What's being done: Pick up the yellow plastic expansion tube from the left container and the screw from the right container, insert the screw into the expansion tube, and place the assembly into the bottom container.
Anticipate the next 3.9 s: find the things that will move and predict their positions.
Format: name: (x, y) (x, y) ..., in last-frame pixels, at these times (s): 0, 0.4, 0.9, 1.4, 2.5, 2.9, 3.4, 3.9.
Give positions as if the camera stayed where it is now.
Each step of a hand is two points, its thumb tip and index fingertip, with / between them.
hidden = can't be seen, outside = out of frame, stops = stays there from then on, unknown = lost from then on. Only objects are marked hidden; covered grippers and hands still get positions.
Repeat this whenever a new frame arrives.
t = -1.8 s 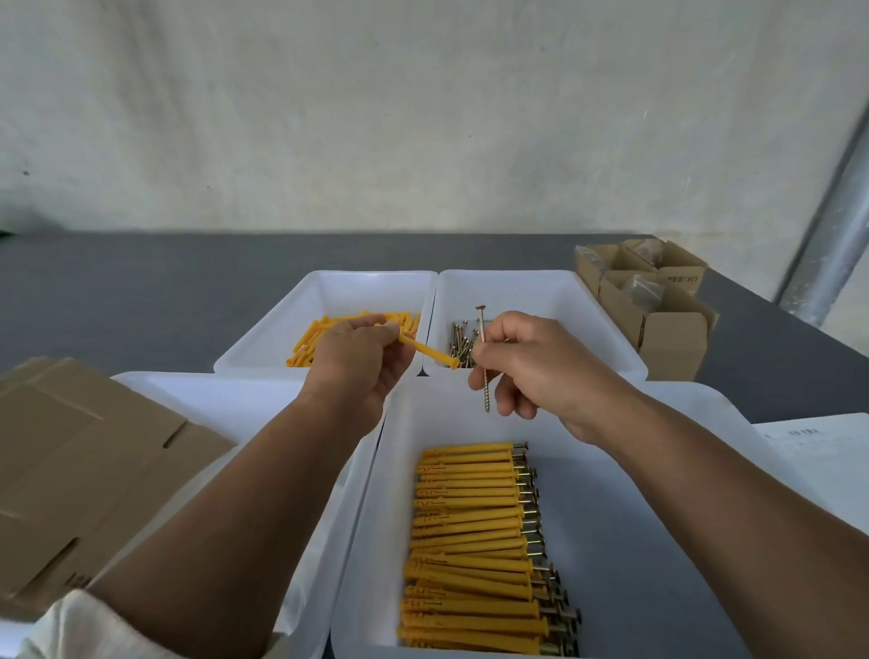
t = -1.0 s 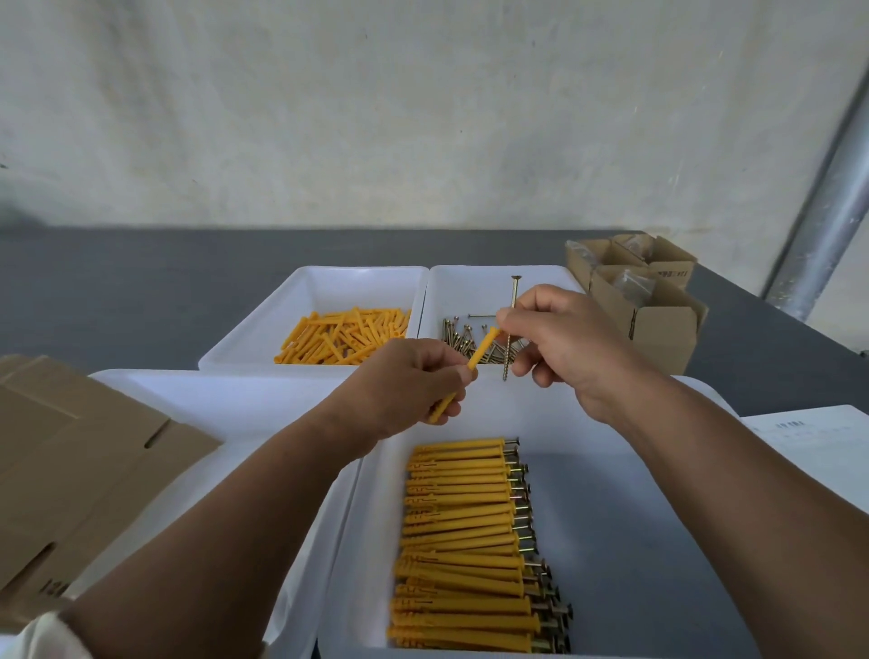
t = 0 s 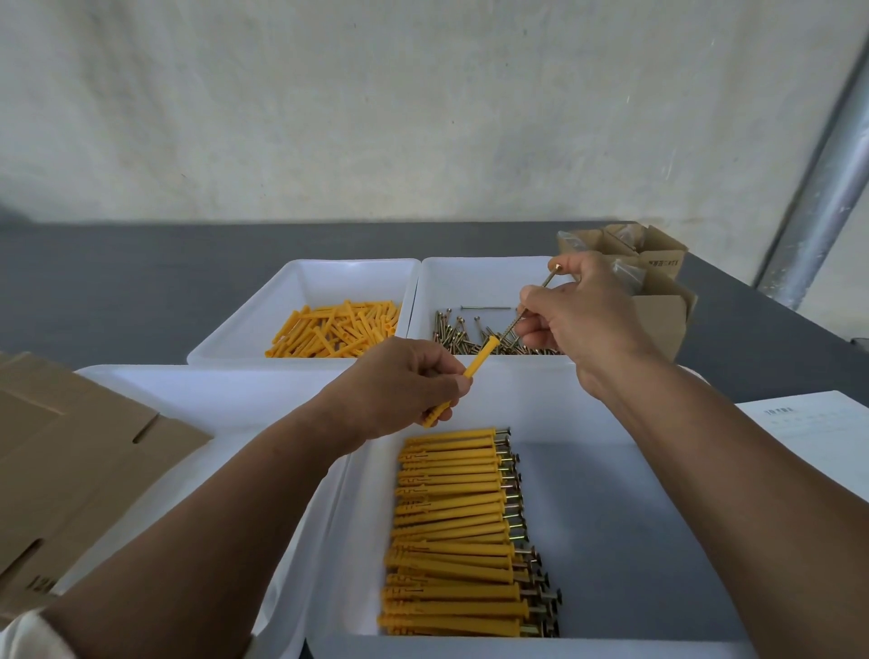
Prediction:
yellow plastic expansion tube: (462, 379) (464, 382) (467, 384) (477, 417) (449, 491) (451, 506) hidden hidden
long metal screw: (530, 304) (514, 322) hidden hidden hidden hidden hidden hidden
left hand: (464, 377)/(465, 388) (467, 378)/(465, 390) (469, 382)/(467, 394) (473, 414)/(475, 417) (462, 383)/(468, 387) (462, 385)/(469, 389) (452, 372)/(461, 375) (338, 309)/(355, 301)
right hand: (526, 291)/(548, 261) (517, 302)/(523, 290) (497, 332)/(497, 341) (503, 405)/(498, 403) (501, 479)/(487, 479) (504, 490)/(496, 484) (470, 422)/(486, 431) (508, 327)/(522, 354)

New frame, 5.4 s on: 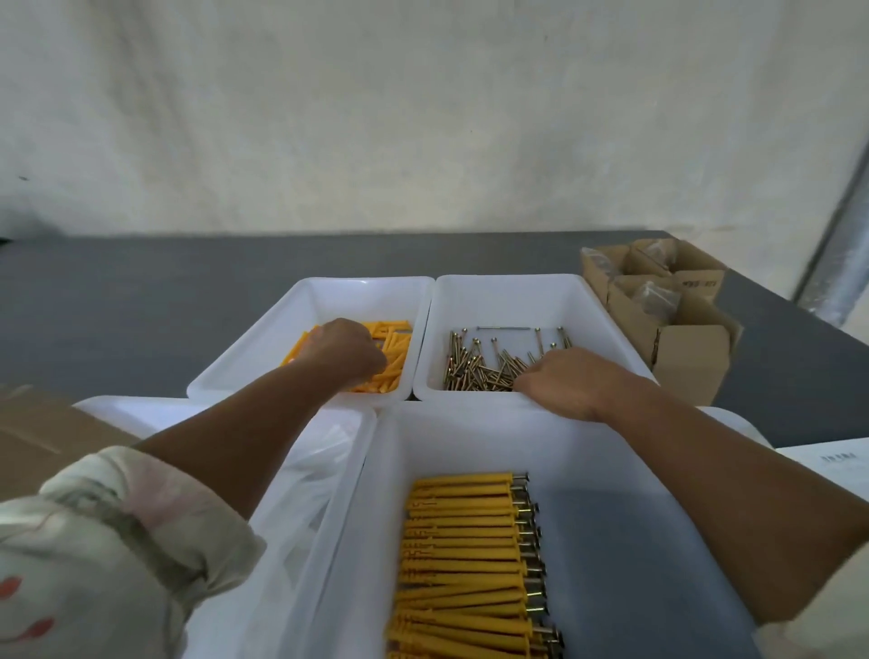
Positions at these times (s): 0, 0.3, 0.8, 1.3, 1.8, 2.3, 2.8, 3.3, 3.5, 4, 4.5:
yellow plastic expansion tube: hidden (379, 326) (454, 351) (440, 370) (435, 365) (431, 371) (414, 372) (399, 361) (396, 360) (400, 362) (417, 360)
long metal screw: hidden hidden hidden hidden hidden (539, 359) (481, 366) (466, 376) (463, 372) (463, 389) (479, 395)
left hand: (373, 356)/(369, 359) (375, 330)/(375, 342) (450, 360)/(452, 378) (436, 375)/(450, 389) (436, 383)/(444, 383) (436, 367)/(441, 376) (413, 367)/(419, 366) (400, 359)/(411, 357) (395, 356)/(403, 356) (398, 356)/(408, 359) (426, 359)/(431, 361)
right hand: (516, 381)/(536, 405) (515, 380)/(533, 411) (517, 376)/(540, 405) (495, 373)/(504, 375) (511, 377)/(541, 404) (541, 334)/(523, 335) (523, 339)/(512, 333) (492, 387)/(475, 375) (493, 386)/(483, 385) (499, 401)/(485, 409) (492, 403)/(478, 395)

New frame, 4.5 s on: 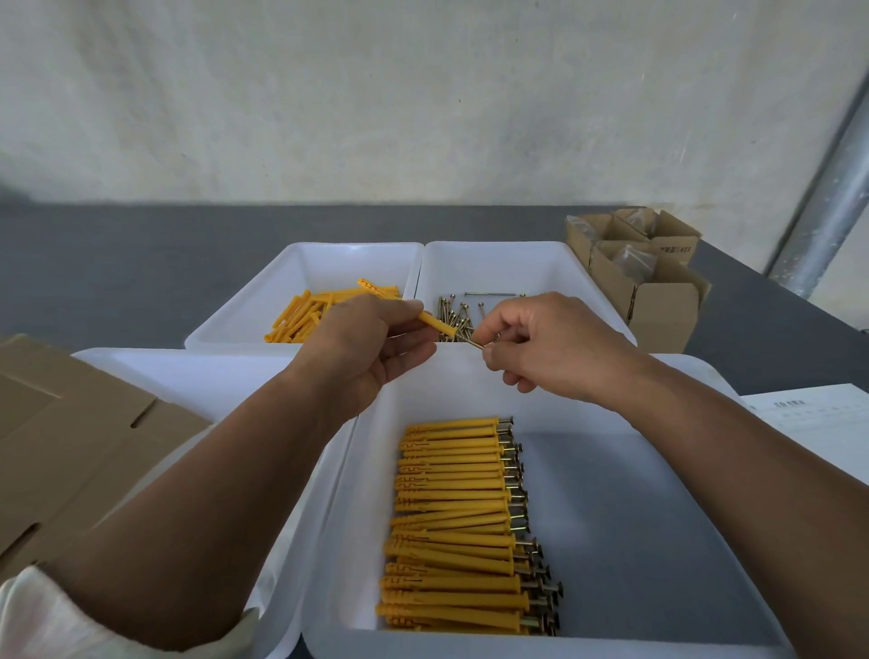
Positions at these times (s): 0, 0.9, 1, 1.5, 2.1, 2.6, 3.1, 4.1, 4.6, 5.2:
yellow plastic expansion tube: (411, 310) (443, 387) (446, 420) (444, 501) (446, 510) (443, 499) (445, 520) (451, 522) hidden hidden
left hand: (420, 309)/(425, 311) (428, 296)/(426, 306) (425, 295)/(423, 305) (425, 301)/(424, 309) (428, 304)/(426, 313) (430, 306)/(428, 314) (429, 307)/(427, 317) (403, 303)/(401, 307) (340, 287)/(340, 283) (353, 318)/(353, 332)
right hand: (482, 349)/(469, 341) (485, 406)/(485, 403) (491, 432)/(488, 430) (485, 492)/(479, 484) (489, 502)/(479, 499) (484, 497)/(490, 491) (492, 513)/(497, 509) (495, 324)/(513, 350) (502, 316)/(513, 331) (501, 333)/(498, 343)

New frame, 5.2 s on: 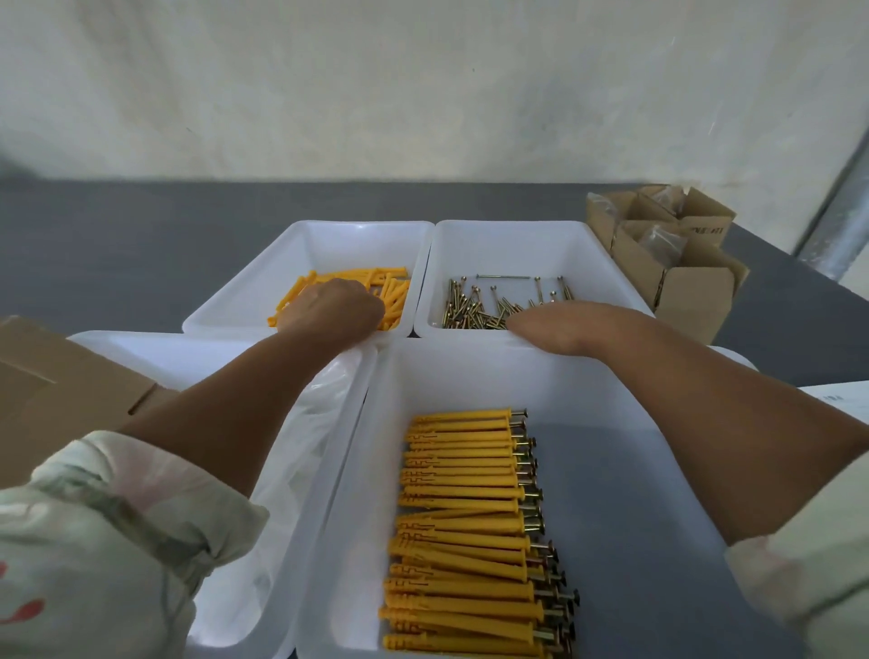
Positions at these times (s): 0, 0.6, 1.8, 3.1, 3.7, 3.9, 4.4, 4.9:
yellow plastic expansion tube: hidden hidden hidden (403, 302) (402, 303) (409, 307) (426, 313) (430, 350)
long metal screw: hidden hidden hidden (475, 332) (464, 343) (466, 347) hidden hidden
left hand: (358, 301)/(359, 316) (363, 313)/(365, 323) (348, 307)/(377, 299) (370, 274)/(384, 274) (370, 278)/(382, 280) (377, 278)/(390, 281) (396, 286)/(404, 286) (409, 289)/(411, 288)
right hand: (515, 319)/(511, 329) (518, 321)/(528, 326) (511, 319)/(526, 339) (480, 340)/(454, 343) (479, 348)/(452, 354) (474, 351)/(455, 355) (463, 347)/(453, 339) (475, 370)/(475, 384)

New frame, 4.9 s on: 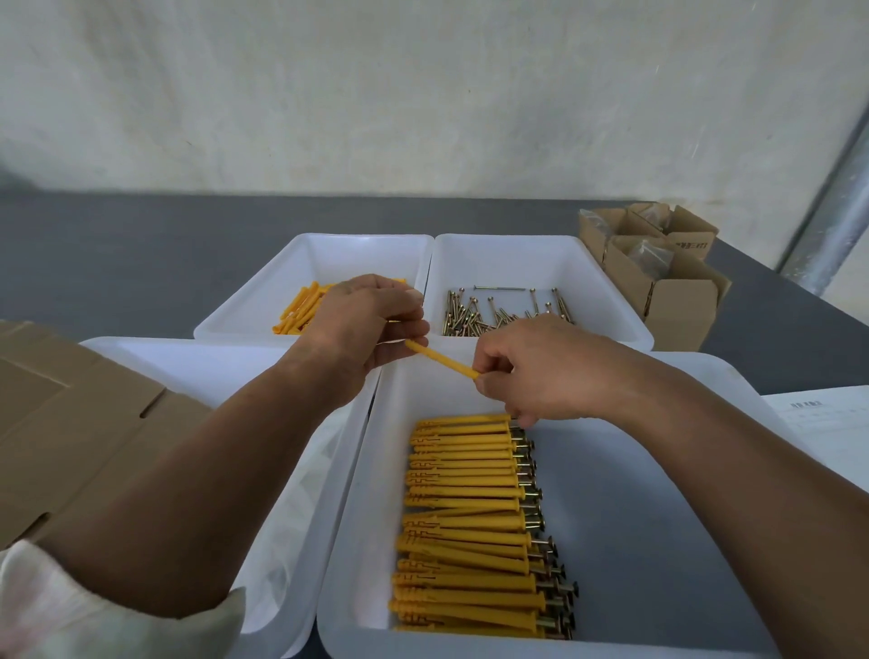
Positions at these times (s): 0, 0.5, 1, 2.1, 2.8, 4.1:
yellow plastic expansion tube: (434, 356) (450, 435) (451, 454) hidden hidden hidden
left hand: (414, 298)/(416, 298) (375, 299)/(379, 293) (372, 316)/(366, 320) (385, 311)/(372, 342) (392, 309)/(380, 329) (411, 268)/(408, 283)
right hand: (477, 374)/(477, 387) (481, 426)/(484, 435) (473, 445)/(483, 437) (493, 316)/(518, 319) (492, 315)/(522, 346) (499, 269)/(514, 265)

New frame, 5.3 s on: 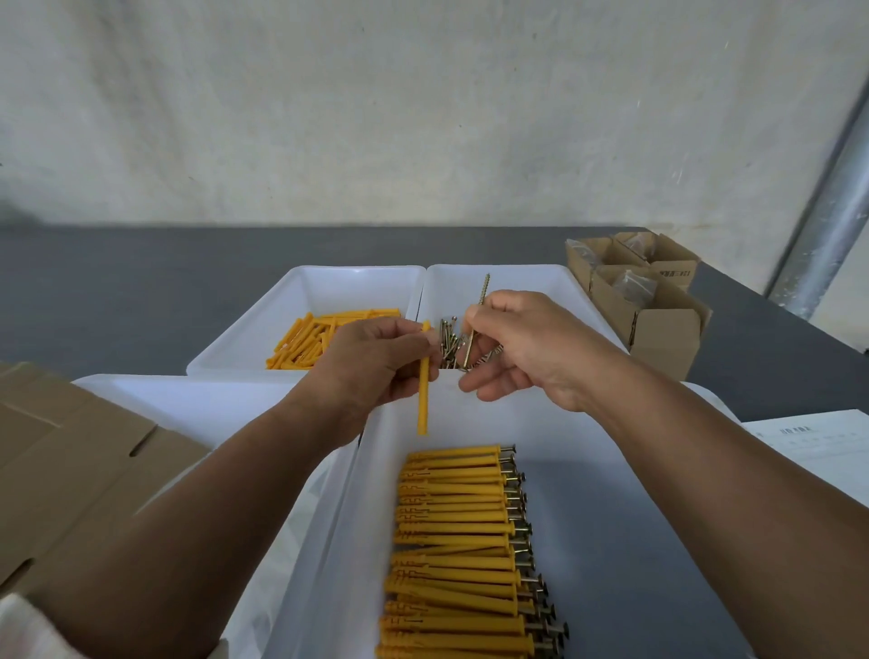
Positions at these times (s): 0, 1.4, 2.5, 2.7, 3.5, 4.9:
yellow plastic expansion tube: (424, 378) (406, 345) (445, 472) stops
long metal screw: (477, 321) (465, 413) (506, 470) (513, 480) stops
left hand: (438, 336)/(438, 345) (386, 312)/(397, 317) (370, 342)/(367, 339) (382, 349)/(370, 361) (369, 344)/(363, 374) (350, 283)/(361, 295)
right hand: (466, 317)/(457, 334) (432, 397)/(435, 403) (488, 473)/(491, 464) (465, 417)/(482, 430) (492, 341)/(519, 351) (508, 359)/(509, 373)

